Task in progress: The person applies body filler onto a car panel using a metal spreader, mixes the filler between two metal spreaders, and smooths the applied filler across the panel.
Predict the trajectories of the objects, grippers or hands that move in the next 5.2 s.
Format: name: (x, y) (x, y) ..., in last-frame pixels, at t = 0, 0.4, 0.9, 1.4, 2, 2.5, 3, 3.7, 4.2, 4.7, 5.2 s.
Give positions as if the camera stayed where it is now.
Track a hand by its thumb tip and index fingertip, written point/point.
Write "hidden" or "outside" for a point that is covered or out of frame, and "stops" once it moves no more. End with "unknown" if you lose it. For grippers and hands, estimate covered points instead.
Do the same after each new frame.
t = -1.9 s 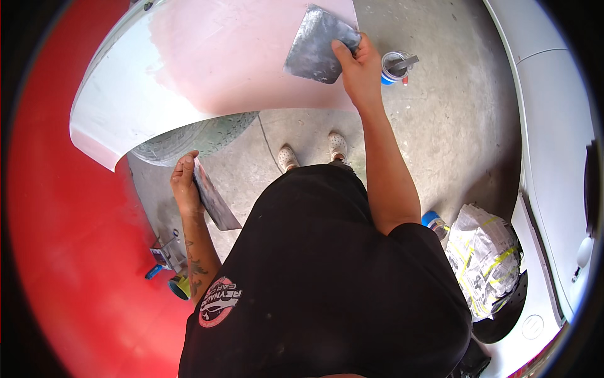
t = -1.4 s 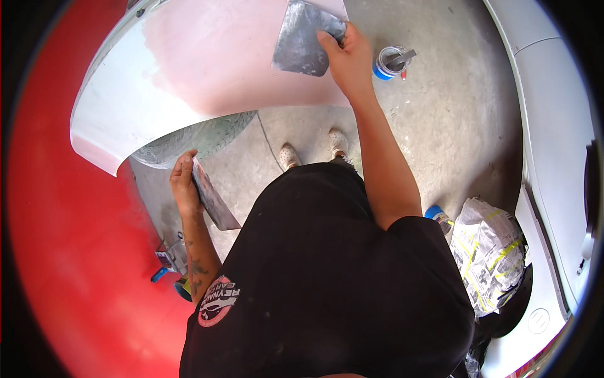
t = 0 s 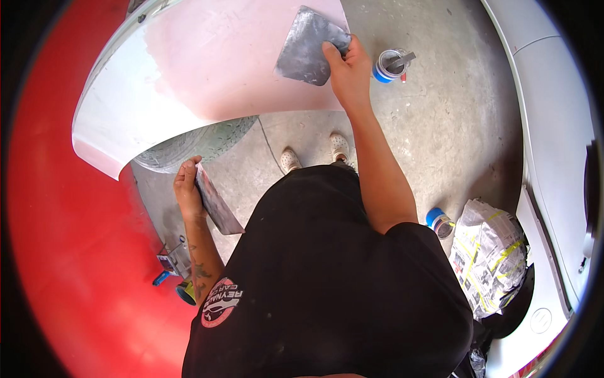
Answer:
dark gray metal spreader: (311, 46) (310, 47) (255, 142) (335, 56) (326, 24) (326, 16) (321, 22) (339, 22) (325, 15) (317, 10) (270, 105)
metal spreader with pink filler smear: (217, 200) (216, 201) (235, 190) (235, 187) (234, 191) (233, 191) (227, 194) (223, 197) (229, 197) (220, 205) (184, 204)
left hand: (188, 160)/(199, 159) (187, 160)/(198, 158) (223, 136)/(227, 130) (210, 132)/(223, 135) (209, 137)/(219, 137) (209, 136)/(219, 136) (201, 144)/(213, 142) (196, 150)/(208, 147) (191, 143)/(210, 153) (183, 157)/(202, 158) (143, 165)/(158, 154)
right hand: (328, 44)/(330, 38) (326, 43)/(327, 36) (266, 136)/(263, 125) (355, 58)/(353, 55) (352, 21)/(349, 19) (345, 10)/(345, 6) (342, 19)/(343, 19) (362, 7)/(361, 3) outside outside (275, 101)/(280, 90)

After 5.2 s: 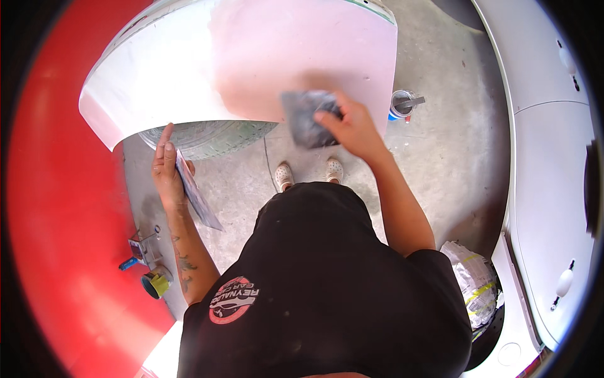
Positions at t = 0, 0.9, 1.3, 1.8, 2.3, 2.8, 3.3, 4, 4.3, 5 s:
dark gray metal spreader: (311, 118) (305, 60) (279, 63) (245, 76) (289, 172) (330, 157) (362, 75) (362, 87) (360, 88) (355, 97)
metal spreader with pink filler smear: (196, 192) (241, 202) (243, 207) (238, 205) (202, 183) (285, 173) (291, 194) hidden hidden (293, 192)
left hand: (164, 140)/(180, 133) (210, 154)/(224, 153) (211, 161)/(226, 159) (210, 157)/(222, 151) (169, 158)/(180, 152) (239, 151)/(255, 148) (246, 179)/(262, 175) unknown
right hand: (318, 116)/(322, 107) (312, 51)/(319, 37) (285, 52)/(291, 43) (246, 65)/(251, 51) (287, 161)/(277, 146) (340, 154)/(334, 134) (370, 80)/(371, 67) (375, 89)/(377, 76) (372, 91)/(373, 80) (363, 104)/(369, 99)

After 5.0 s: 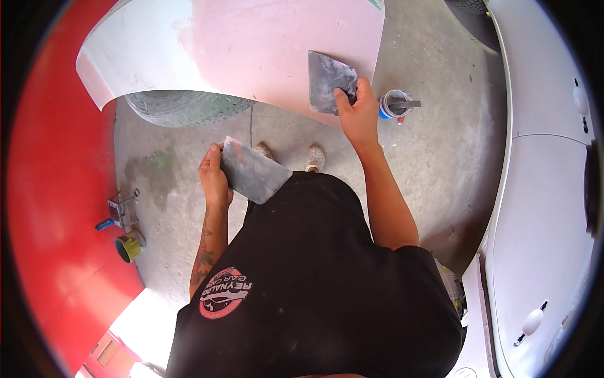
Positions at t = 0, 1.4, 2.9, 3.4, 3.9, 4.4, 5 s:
dark gray metal spreader: (331, 82) (318, 83) (337, 67) (329, 64) (322, 64) (311, 61) (344, 65)
right hand: (338, 91)/(347, 87) (322, 93)/(333, 95) (350, 71)/(349, 53) (341, 70)/(342, 56) (337, 67)/(340, 53) (327, 61)/(332, 49) (355, 72)/(362, 61)

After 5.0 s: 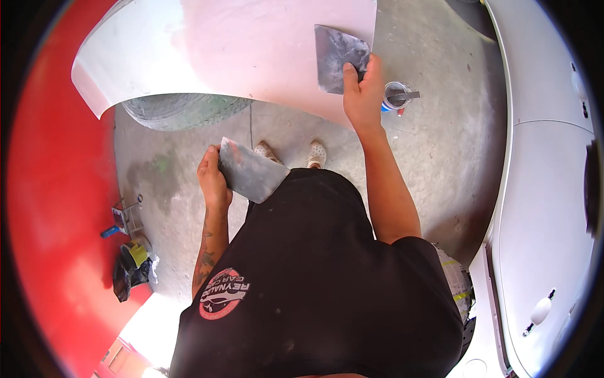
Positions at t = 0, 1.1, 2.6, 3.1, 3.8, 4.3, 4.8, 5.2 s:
dark gray metal spreader: (341, 59) (329, 59) (334, 60) (319, 62) (314, 54) (313, 43) (293, 52) (332, 18)
right hand: (352, 65)/(359, 53) (340, 64)/(346, 49) (345, 66)/(352, 53) (331, 66)/(336, 54) (326, 59)/(332, 46) (325, 46)/(333, 30) (304, 50)/(310, 37) (338, 17)/(355, 7)

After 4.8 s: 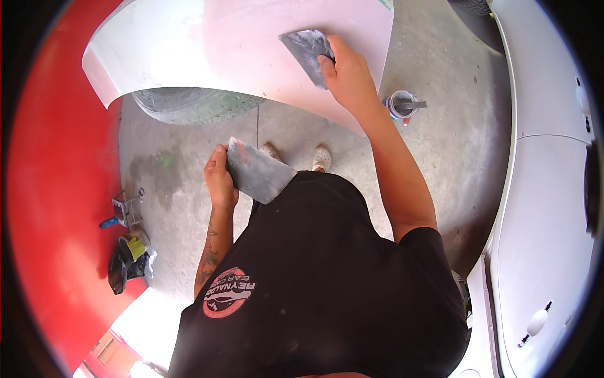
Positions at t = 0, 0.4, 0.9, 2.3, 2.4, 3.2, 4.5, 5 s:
dark gray metal spreader: (310, 56) (351, 24) (345, 26) (318, 27) (311, 29) (269, 150) (357, 29) (353, 28)
metal spreader with pink filler smear: (260, 172) (260, 172) (260, 172) (259, 171) (259, 171) (189, 152) (221, 152) (222, 154)
left hand: (218, 147)/(234, 147) (219, 147)/(235, 147) (219, 146)/(235, 146) (218, 146)/(234, 144) (218, 146)/(234, 144) (170, 150)/(176, 141) (191, 141)/(200, 131) (192, 143)/(201, 133)
right hand: (322, 55)/(328, 42) (357, 24)/(374, 15) (351, 28)/(363, 19) (325, 28)/(338, 17) (319, 29)/(332, 18) (282, 139)/(281, 131) (370, 31)/(376, 30) (362, 25)/(367, 27)

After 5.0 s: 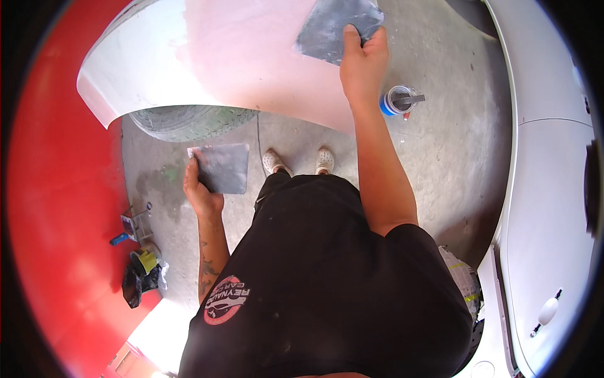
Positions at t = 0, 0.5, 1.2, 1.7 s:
dark gray metal spreader: (338, 29) (353, 34) (264, 95) (285, 156)
metal spreader with pink filler smear: (222, 168) (224, 168) (235, 171) (213, 169)
left hand: (191, 160)/(199, 150) (194, 158)/(202, 149) (203, 156)/(211, 151) (183, 181)/(190, 168)
right hand: (346, 26)/(353, 26) (365, 32)/(372, 33) (281, 92)/(291, 87) (286, 157)/(277, 133)

